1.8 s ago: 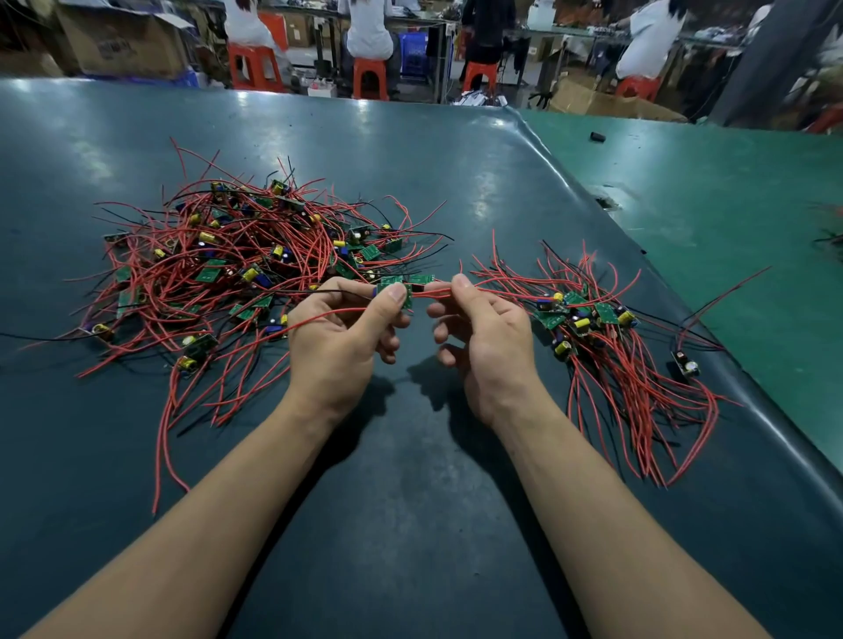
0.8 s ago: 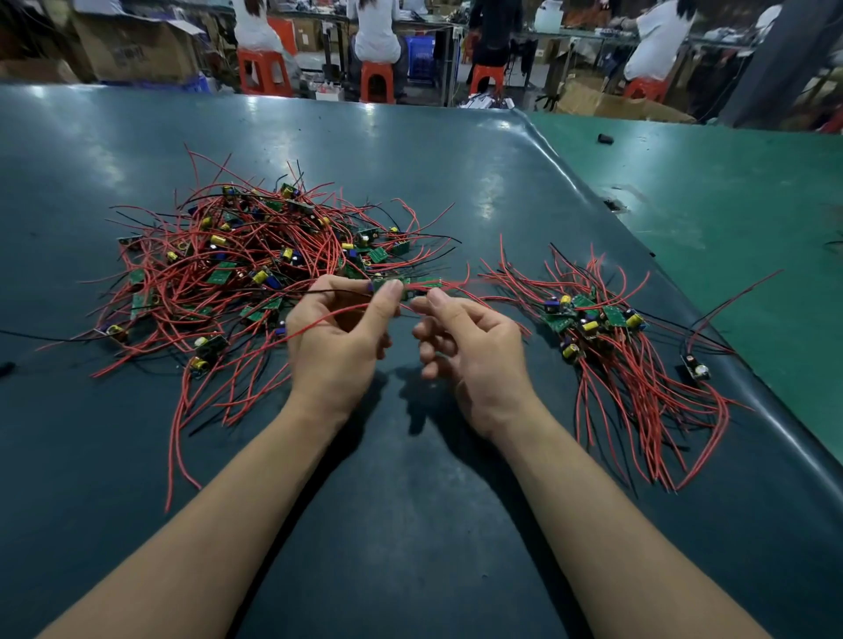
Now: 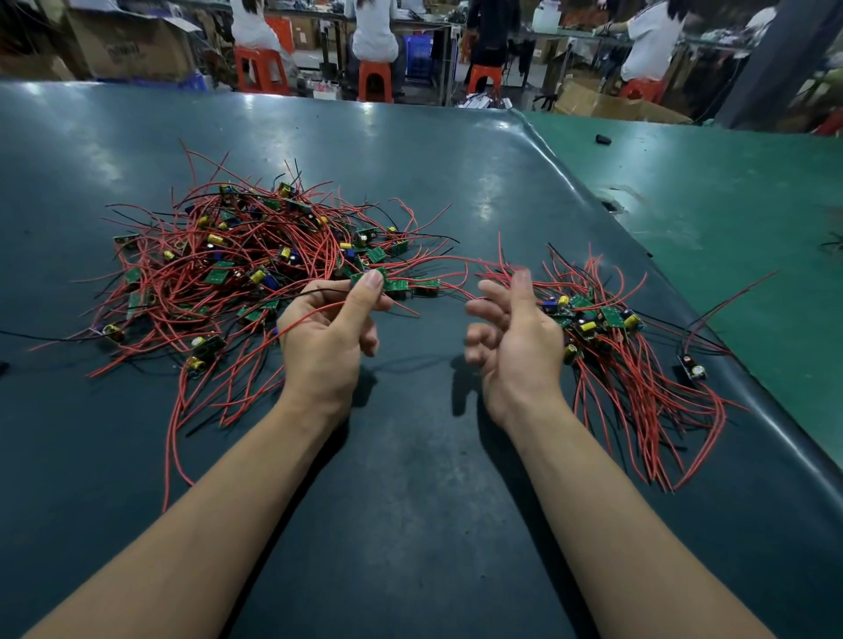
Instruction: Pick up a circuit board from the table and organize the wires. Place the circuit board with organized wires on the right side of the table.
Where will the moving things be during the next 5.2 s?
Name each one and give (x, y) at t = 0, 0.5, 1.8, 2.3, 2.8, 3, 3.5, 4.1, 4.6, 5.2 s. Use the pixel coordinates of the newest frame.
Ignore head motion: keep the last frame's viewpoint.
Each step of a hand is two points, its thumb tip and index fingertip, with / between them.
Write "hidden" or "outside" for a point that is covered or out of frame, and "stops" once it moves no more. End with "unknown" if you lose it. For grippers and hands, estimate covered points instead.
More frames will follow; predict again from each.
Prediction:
green circuit board with red wires: (367, 281) (422, 308) (416, 310) (419, 313) (414, 311) (414, 312) (396, 284) (455, 295) (613, 318) (610, 318)
left hand: (373, 275)/(366, 292) (416, 301)/(401, 313) (419, 303)/(404, 315) (425, 308)/(408, 323) (418, 303)/(401, 318) (417, 303)/(402, 318) (398, 280)/(379, 299) (323, 254)/(368, 276) (353, 305)/(338, 282) (337, 288)/(337, 277)
right hand: (511, 270)/(478, 287) (443, 288)/(428, 297) (466, 290)/(468, 275) (485, 290)/(489, 264) (517, 279)/(519, 264) (525, 277)/(522, 263) (450, 308)/(448, 287) (461, 294)/(475, 305) (593, 305)/(559, 316) (487, 295)/(467, 329)

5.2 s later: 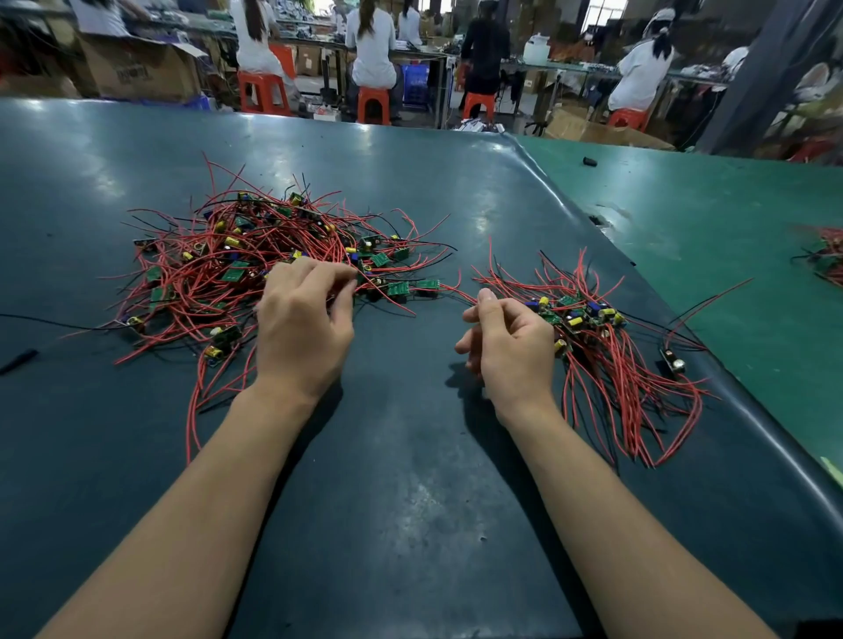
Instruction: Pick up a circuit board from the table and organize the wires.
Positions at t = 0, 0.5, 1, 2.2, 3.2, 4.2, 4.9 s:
green circuit board with red wires: hidden hidden hidden (466, 283) (476, 279) (444, 310) (418, 321)
left hand: (348, 283)/(348, 274) (337, 295)/(321, 298) (294, 308)/(279, 288) (421, 341)/(406, 301) (382, 273)/(378, 275) (437, 325)/(435, 308) (435, 333)/(423, 304)
right hand: (484, 291)/(466, 321) (463, 296)/(451, 330) (460, 297)/(448, 330) (449, 295)/(461, 284) (449, 295)/(468, 285) (427, 321)/(423, 296) (429, 302)/(426, 297)

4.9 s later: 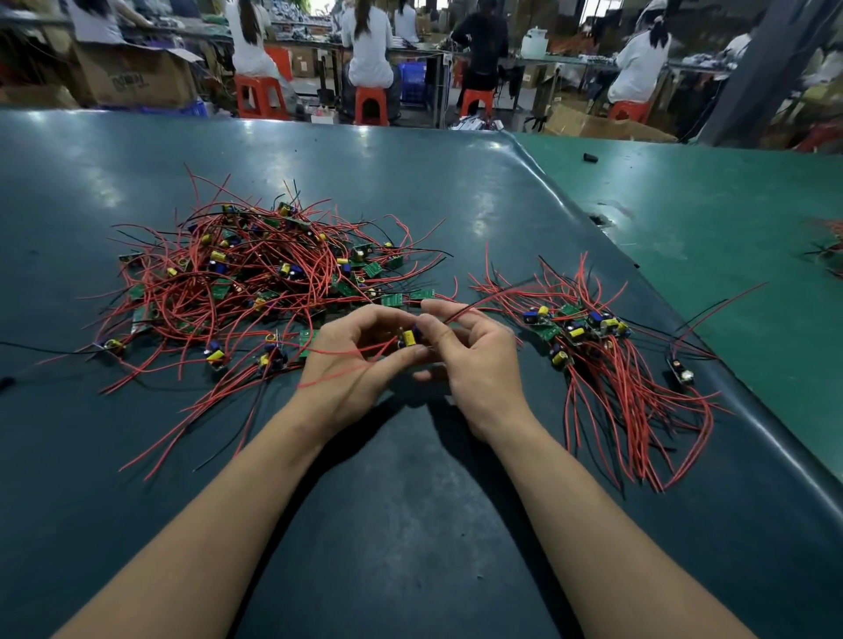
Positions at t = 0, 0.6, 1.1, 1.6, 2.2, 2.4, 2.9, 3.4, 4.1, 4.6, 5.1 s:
green circuit board with red wires: (410, 337) (407, 325) (416, 324) (364, 296) (368, 295) (379, 307) (457, 283) (410, 317) (389, 310) (412, 324) (394, 314)
left hand: (427, 350)/(415, 319) (419, 342)/(407, 312) (425, 340)/(413, 319) (381, 302)/(360, 294) (380, 299)/(359, 280) (370, 319)/(375, 287) (415, 318)/(418, 339) (425, 325)/(414, 309) (402, 307)/(389, 321) (422, 330)/(413, 323) (403, 318)/(393, 324)
right hand: (421, 317)/(418, 312) (419, 317)/(410, 327) (508, 285)/(484, 303) (554, 281)/(533, 291) (402, 328)/(413, 282) (384, 341)/(388, 287) (475, 278)/(459, 273) (427, 309)/(424, 316) (484, 285)/(473, 290) (426, 307)/(420, 323) (506, 281)/(488, 286)

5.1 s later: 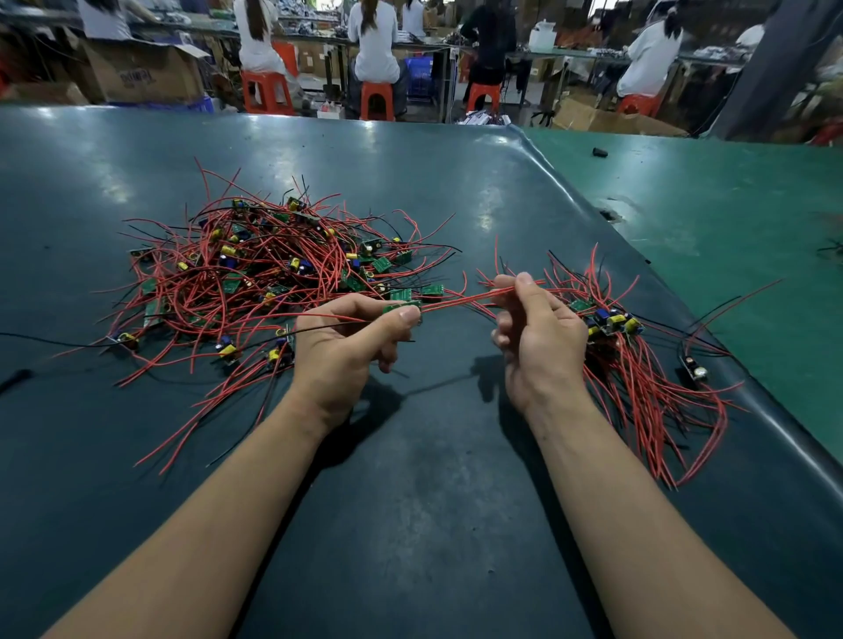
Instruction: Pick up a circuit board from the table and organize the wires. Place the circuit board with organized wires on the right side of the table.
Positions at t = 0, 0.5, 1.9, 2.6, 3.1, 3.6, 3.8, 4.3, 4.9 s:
green circuit board with red wires: (403, 308) (383, 294) (604, 323) stops
green circuit board with red wires: hidden hidden hidden (322, 318) (368, 309) (420, 300) (370, 273) (428, 327) (420, 316)
left hand: (413, 312)/(403, 318) (384, 297)/(392, 298) (332, 319)/(310, 297) (336, 292)/(316, 273) (401, 295)/(405, 271) (409, 318)/(410, 284) (375, 278)/(359, 253) (414, 322)/(422, 315) (419, 318)/(415, 316)
right hand: (517, 276)/(499, 281) (413, 334)/(416, 302) (576, 287)/(520, 307) (542, 279)/(499, 310) (458, 277)/(426, 318) (442, 314)/(429, 299) (440, 305)/(420, 310) (432, 312)/(434, 313) (480, 297)/(480, 287)

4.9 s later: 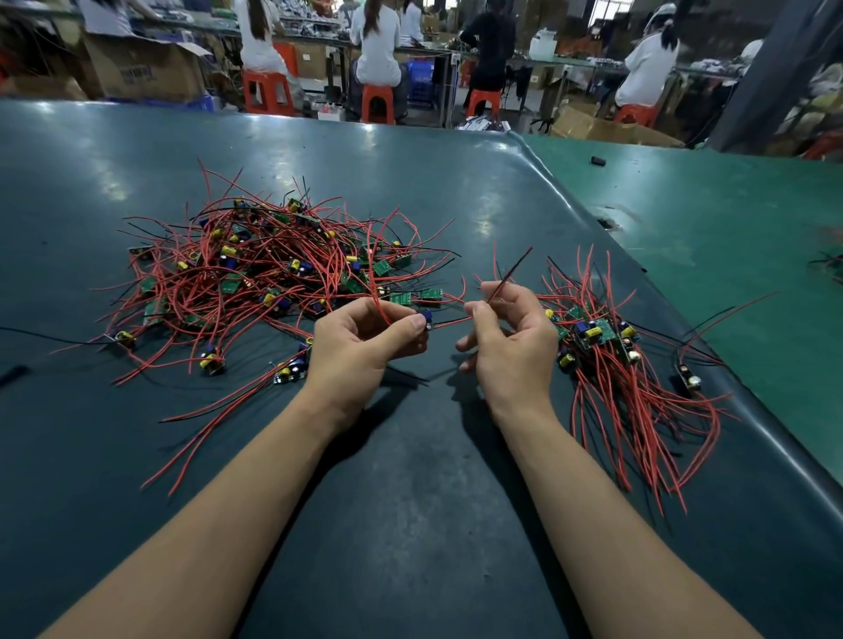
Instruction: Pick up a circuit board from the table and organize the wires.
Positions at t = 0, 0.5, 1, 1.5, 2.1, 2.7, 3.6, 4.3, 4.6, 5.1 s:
green circuit board with red wires: (420, 320) (418, 320) (417, 312) (409, 309) (413, 314) (418, 320) (433, 321) (438, 324) (431, 317) (440, 315)
left hand: (419, 322)/(415, 320) (416, 323)/(409, 321) (412, 316)/(406, 311) (401, 311)/(397, 308) (409, 319)/(413, 263) (410, 321)/(409, 315) (426, 333)/(427, 319) (427, 334)/(428, 327) (422, 330)/(423, 319) (431, 328)/(432, 316)
right hand: (480, 302)/(480, 293) (514, 299)/(514, 291) (445, 301)/(436, 315) (529, 297)/(510, 305) (421, 317)/(420, 296) (432, 303)/(428, 308) (488, 287)/(489, 303) (468, 297)/(476, 323) (466, 293)/(478, 327) (509, 284)/(503, 312)

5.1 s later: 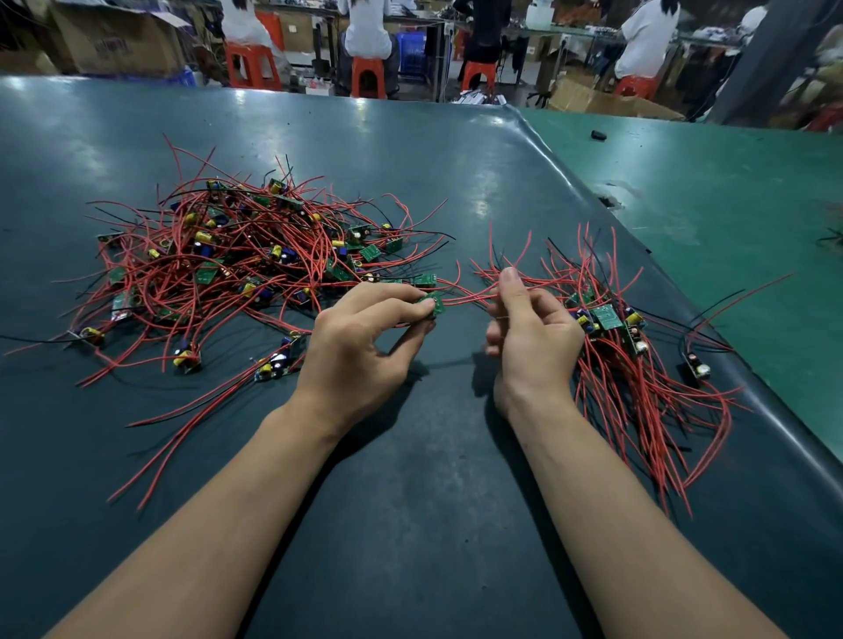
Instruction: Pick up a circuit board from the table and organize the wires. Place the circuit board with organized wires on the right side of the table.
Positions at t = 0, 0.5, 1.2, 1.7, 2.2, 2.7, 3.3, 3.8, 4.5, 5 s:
green circuit board with red wires: (432, 304) (435, 303) (420, 280) (527, 274) hidden hidden hidden hidden hidden hidden
green circuit board with red wires: (270, 369) (270, 369) (270, 369) (270, 369) hidden hidden (426, 314) (425, 311) (377, 283) (416, 304)
left hand: (422, 318)/(423, 305) (426, 319)/(427, 309) (401, 296)/(404, 279) (398, 291)/(404, 273) (320, 310)/(297, 303) (439, 328)/(443, 319) (411, 292)/(417, 314) (439, 323)/(428, 314) (388, 279)/(384, 313) (421, 299)/(404, 329)
right hand: (506, 268)/(499, 300) (477, 273)/(465, 279) (416, 329)/(422, 286) (511, 276)/(513, 276) (536, 303)/(520, 300) (395, 373)/(388, 353) (431, 324)/(423, 298) (440, 305)/(441, 312) (500, 280)/(491, 290) (431, 307)/(420, 311)

